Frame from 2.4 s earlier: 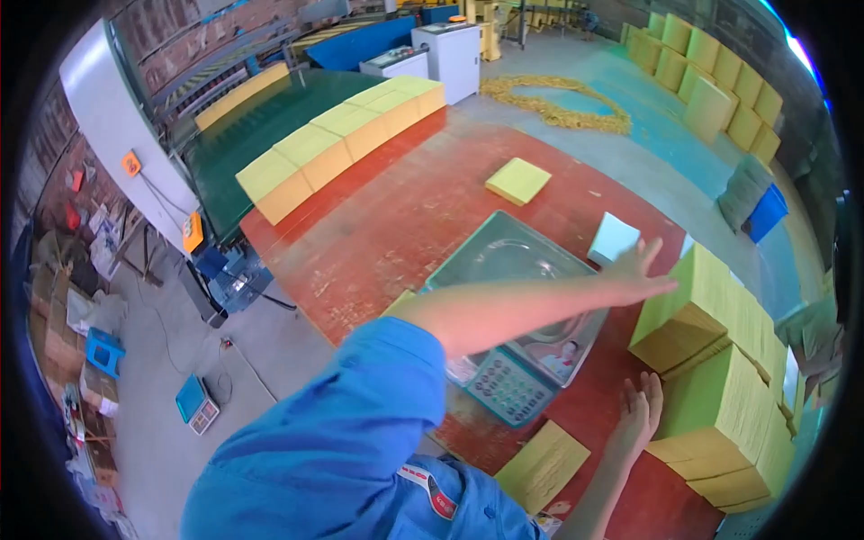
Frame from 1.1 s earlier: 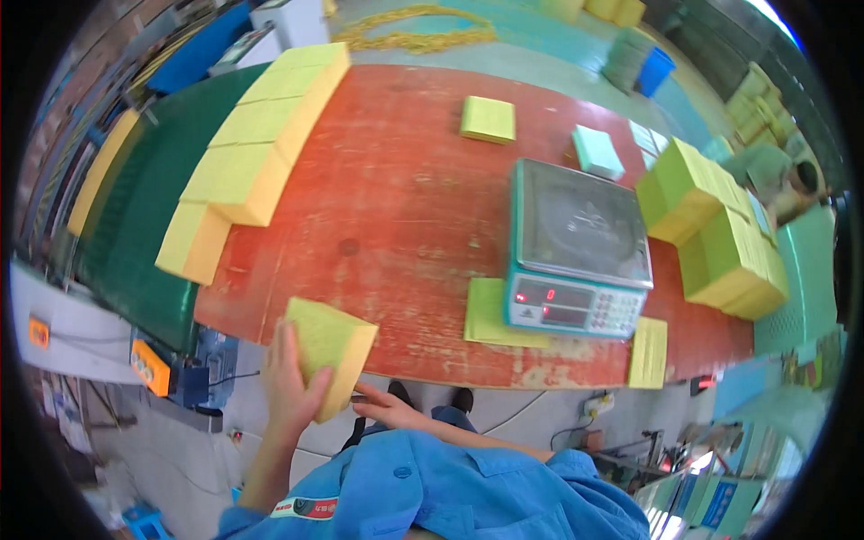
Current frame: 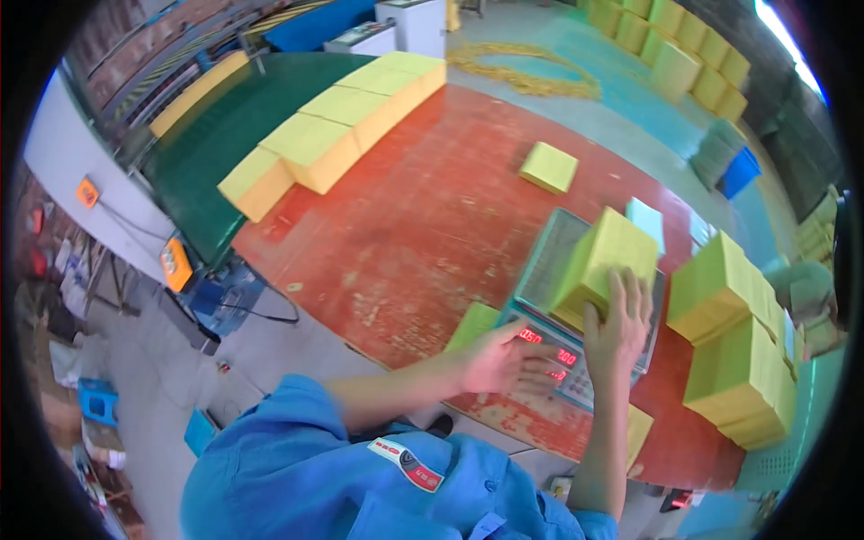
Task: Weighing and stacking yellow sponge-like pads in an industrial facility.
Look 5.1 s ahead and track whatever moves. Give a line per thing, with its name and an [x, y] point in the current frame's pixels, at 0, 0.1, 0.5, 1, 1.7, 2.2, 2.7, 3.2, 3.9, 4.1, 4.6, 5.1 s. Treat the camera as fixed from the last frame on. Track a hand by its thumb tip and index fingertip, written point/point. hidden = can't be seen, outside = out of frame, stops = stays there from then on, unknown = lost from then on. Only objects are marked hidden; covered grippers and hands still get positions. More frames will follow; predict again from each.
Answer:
thick stack of yellow pads: [606, 267] [604, 269] [589, 286] [589, 286] [589, 286] [589, 286] [589, 286] [589, 286] [589, 286] [583, 302] stops
thick stack of yellow pads: [317, 150] [317, 150] [322, 155] [338, 247] [323, 327] [438, 318] [652, 244] [650, 249] [644, 244] [640, 241] [645, 256] [645, 256]
left hand: [527, 312]/[564, 340] [459, 288]/[484, 314] [332, 161]/[314, 131] [310, 277]/[343, 236] [292, 344]/[310, 327] [368, 352]/[373, 316] [632, 185]/[621, 196] [624, 195]/[610, 208] [582, 181]/[584, 203] [580, 204]/[594, 219] [380, 275]/[368, 248] [353, 305]/[345, 283]
right hand: [598, 308]/[617, 272] [597, 312]/[616, 274] [492, 316]/[500, 279] [371, 278]/[376, 238] [345, 336]/[362, 303] [530, 351]/[511, 332] [663, 248]/[644, 247] [657, 251]/[639, 252] [656, 259]/[642, 250] [653, 252]/[634, 236] [670, 400]/[668, 388] [632, 438]/[644, 424]

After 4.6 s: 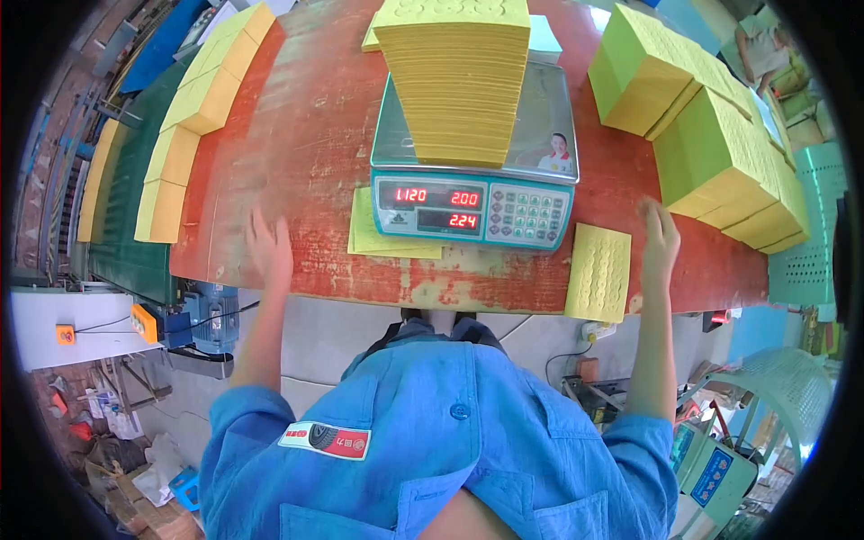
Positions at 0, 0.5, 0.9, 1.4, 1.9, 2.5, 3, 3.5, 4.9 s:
thick stack of yellow pads: [459, 124] [459, 124] [459, 124] [459, 124] [459, 124] [459, 124] [459, 124] [459, 124] [607, 187]
thick stack of yellow pads: [452, 40] [452, 40] [452, 40] [452, 40] [452, 40] [452, 40] [452, 40] [452, 40] [657, 108]
thin bunch of yellow sheets: hidden hidden hidden hidden outside [513, 175] [345, 284] [320, 254] [321, 253]
left hand: [280, 215]/[260, 198] [280, 254]/[264, 240] [281, 251]/[264, 238] [365, 84]/[370, 41] [458, 18]/[455, 9] [415, 248]/[420, 253] [338, 324]/[323, 301] [301, 265]/[299, 252] [649, 55]/[639, 82]
right hand: [650, 209]/[643, 195] [626, 264]/[633, 245] [617, 269]/[624, 249] [611, 278]/[617, 258] [608, 279]/[616, 259] [620, 274]/[612, 248] [372, 298]/[357, 267] [390, 286]/[383, 268] [634, 180]/[610, 167]

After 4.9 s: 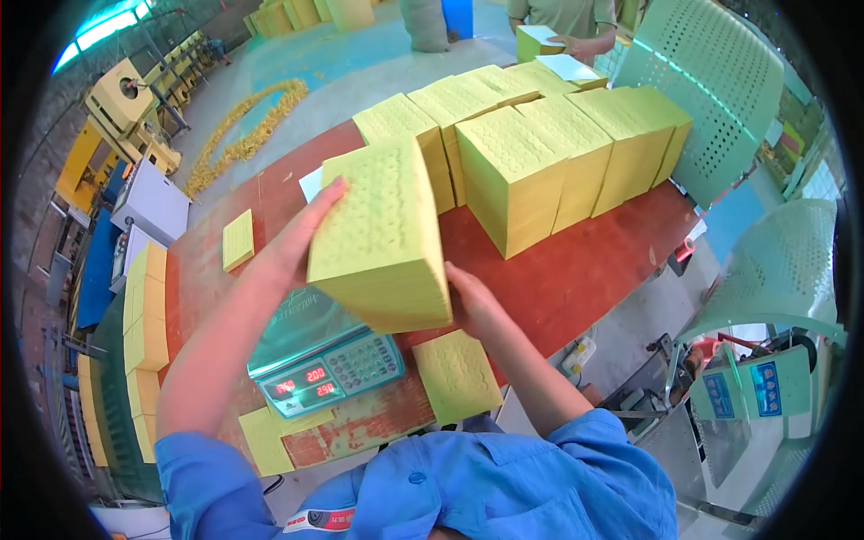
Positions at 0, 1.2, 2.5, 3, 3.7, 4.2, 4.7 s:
thick stack of yellow pads: [402, 305] [464, 243] stops
thick stack of yellow pads: [377, 223] [453, 191] stops
thin bunch of yellow sheets: [266, 441] [266, 441] [266, 441] [281, 464] [358, 436] [450, 358] [448, 363]
thin bunch of yellow sheets: [458, 375] [458, 375] [458, 375] [455, 378] [487, 369] [537, 335] [513, 333]
left hand: [339, 187]/[368, 201] [420, 251]/[397, 232] [267, 458]/[283, 462] [281, 484]/[293, 479] [353, 455]/[362, 444] [434, 381]/[431, 373] [348, 451]/[350, 446]
right hand: [447, 265]/[424, 268] [493, 299]/[488, 281] unknown

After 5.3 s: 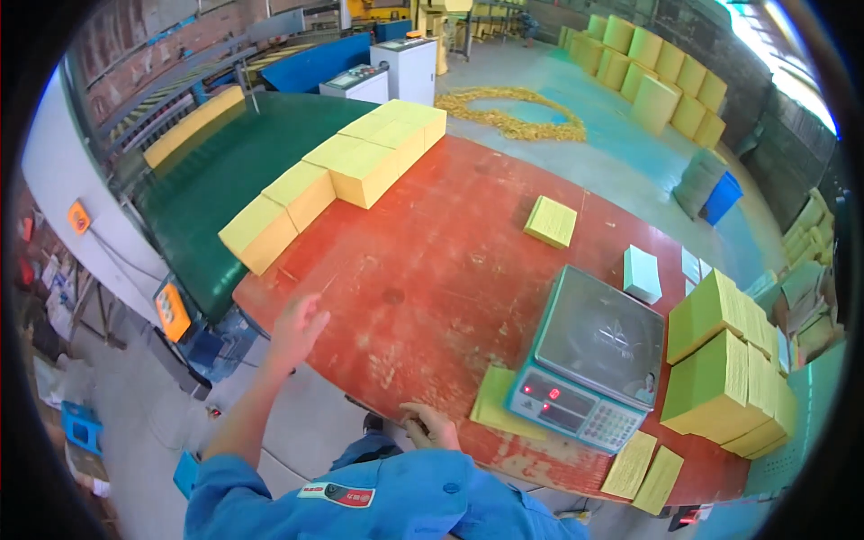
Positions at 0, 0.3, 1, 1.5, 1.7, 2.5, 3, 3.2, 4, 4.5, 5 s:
thick stack of yellow pads: [362, 173] [362, 173] [362, 173] [362, 173] [362, 173] [362, 173] [369, 284] [371, 290] [319, 355] [577, 331] [615, 302]
thick stack of yellow pads: [398, 144] [398, 144] [402, 152] [409, 164] [423, 180] [420, 236] [423, 245] stops
left hand: [325, 317]/[318, 300] [344, 196]/[341, 172] [411, 142]/[411, 127] [409, 150]/[411, 136] [421, 165]/[425, 150] [392, 209]/[398, 181] [374, 299]/[361, 256] [377, 302]/[360, 260] [285, 367]/[310, 344] [532, 325]/[573, 327] [598, 307]/[617, 304]
right hand: [411, 421]/[405, 407] [393, 389]/[394, 374] [386, 413]/[399, 401] [382, 400]/[387, 392] [373, 389]/[381, 374] [424, 430]/[427, 410] [428, 449]/[431, 426] [411, 442]/[410, 420] [323, 425]/[342, 386] [551, 405]/[610, 370] [630, 335]/[654, 308]

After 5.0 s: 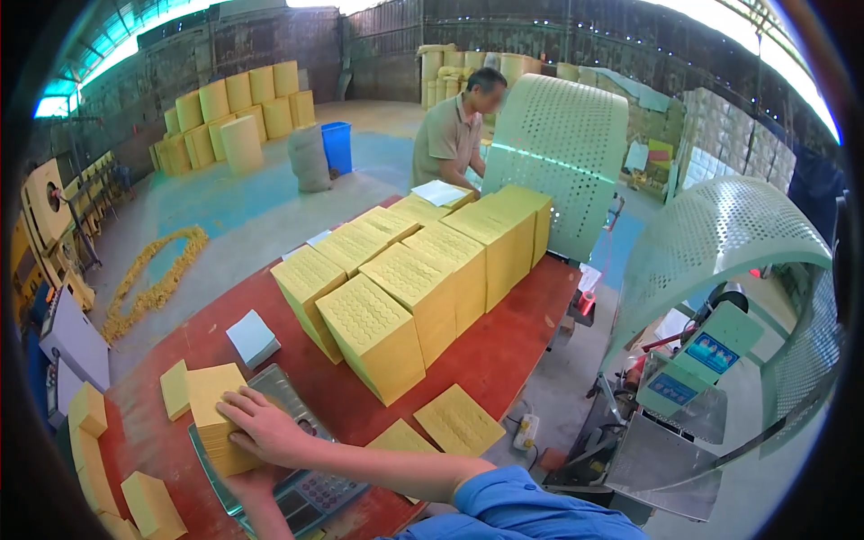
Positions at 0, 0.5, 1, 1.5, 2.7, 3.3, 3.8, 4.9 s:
thick stack of yellow pads: [224, 416] [235, 425] [242, 471] stops
thick stack of yellow pads: [153, 506] [153, 506] [155, 500] [173, 516] outside outside [158, 448] [181, 413]
left hand: [208, 445]/[224, 417] [251, 503]/[280, 485] [146, 498]/[117, 485] [178, 526]/[145, 499] unknown
right hand: [238, 436]/[223, 403] [256, 454]/[233, 430] [248, 505]/[218, 476] outside outside outside [204, 408]/[203, 405] [229, 386]/[222, 388]

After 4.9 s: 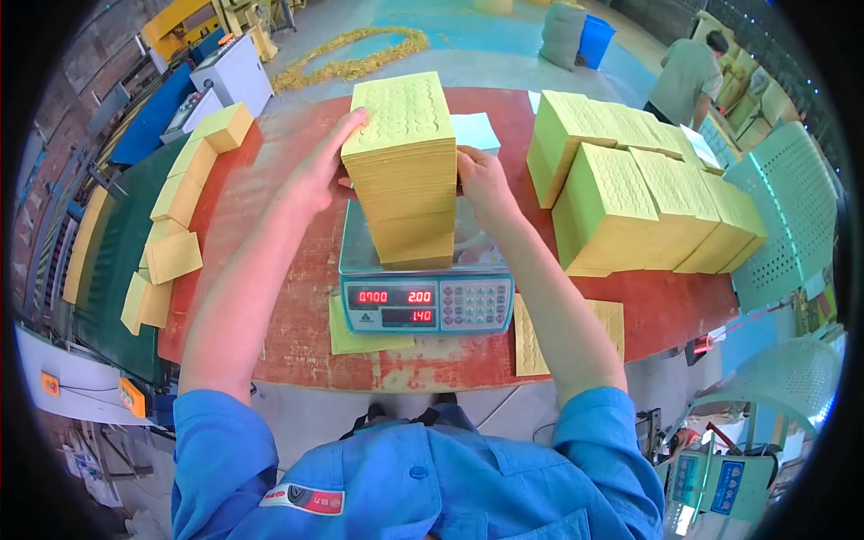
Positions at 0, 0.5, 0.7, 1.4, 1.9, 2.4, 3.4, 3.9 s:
thick stack of yellow pads: [412, 238] [412, 238] [412, 238] [412, 238] [412, 238] [412, 238] [414, 225] [463, 265]
thick stack of yellow pads: [401, 142] [403, 144] [401, 149] [401, 149] [401, 149] [401, 149] [395, 142] [463, 173]
left hand: [360, 108]/[376, 131] [345, 115]/[363, 126] [336, 147]/[359, 151] [268, 296]/[249, 277] [277, 334]/[262, 315] [276, 332]/[261, 314] [351, 121]/[366, 140] [415, 148]/[426, 172]
right hand: [453, 154]/[438, 154] [454, 159]/[443, 156] [460, 156]/[452, 149] [530, 326]/[515, 314] [434, 421]/[425, 411] [409, 427]/[402, 418] [435, 158]/[422, 161] [516, 222]/[506, 214]

